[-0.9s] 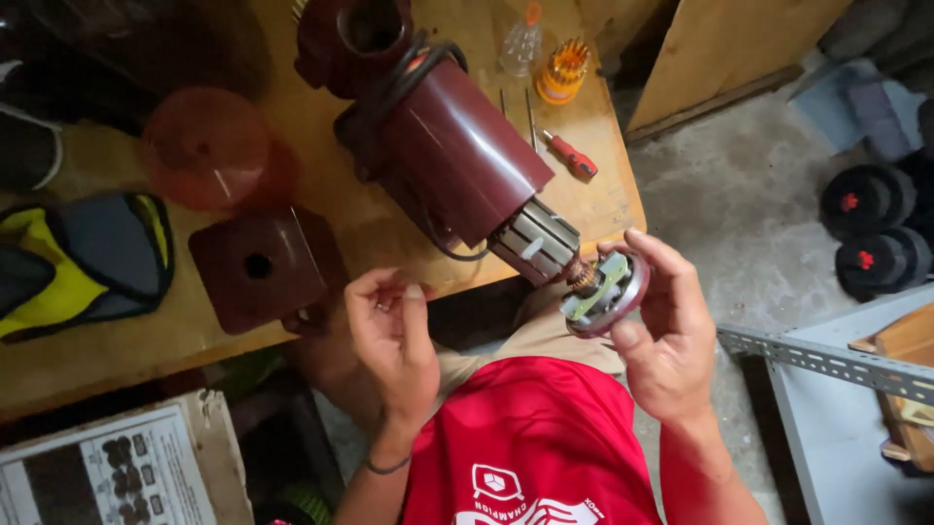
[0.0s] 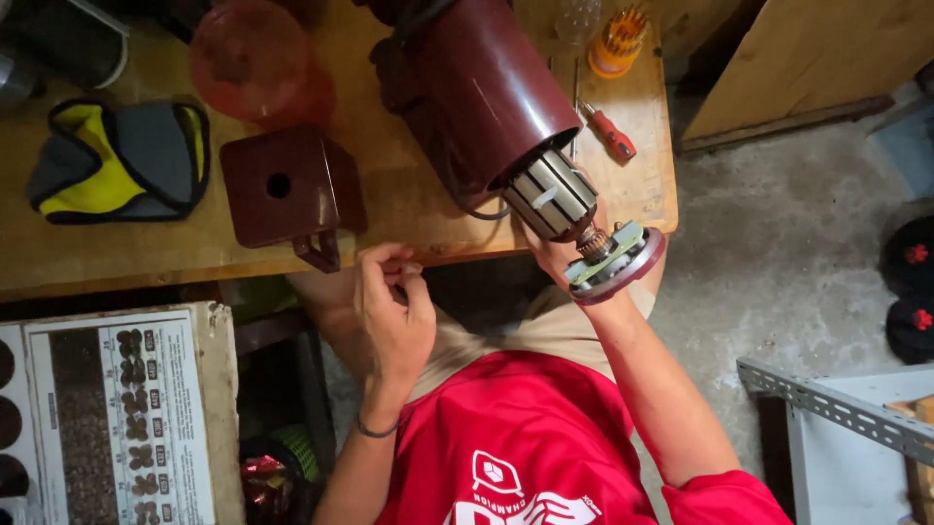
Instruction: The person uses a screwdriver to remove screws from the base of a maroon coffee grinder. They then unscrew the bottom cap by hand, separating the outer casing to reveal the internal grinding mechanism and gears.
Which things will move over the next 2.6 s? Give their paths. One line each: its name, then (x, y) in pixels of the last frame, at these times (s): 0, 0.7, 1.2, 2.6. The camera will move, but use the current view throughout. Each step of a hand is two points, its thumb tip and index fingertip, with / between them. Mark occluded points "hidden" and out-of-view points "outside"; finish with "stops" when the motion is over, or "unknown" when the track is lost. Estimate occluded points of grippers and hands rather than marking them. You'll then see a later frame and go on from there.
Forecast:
maroon coffee grinder with exposed motor: (489, 95) (477, 96) (468, 89) (500, 84)
left hand: (404, 268)/(404, 251) (596, 254)/(593, 233) (581, 205)/(601, 198) (503, 203)/(508, 203)
right hand: (527, 185)/(526, 212) (588, 233)/(603, 223) (667, 198)/(670, 194) (604, 171)/(596, 167)

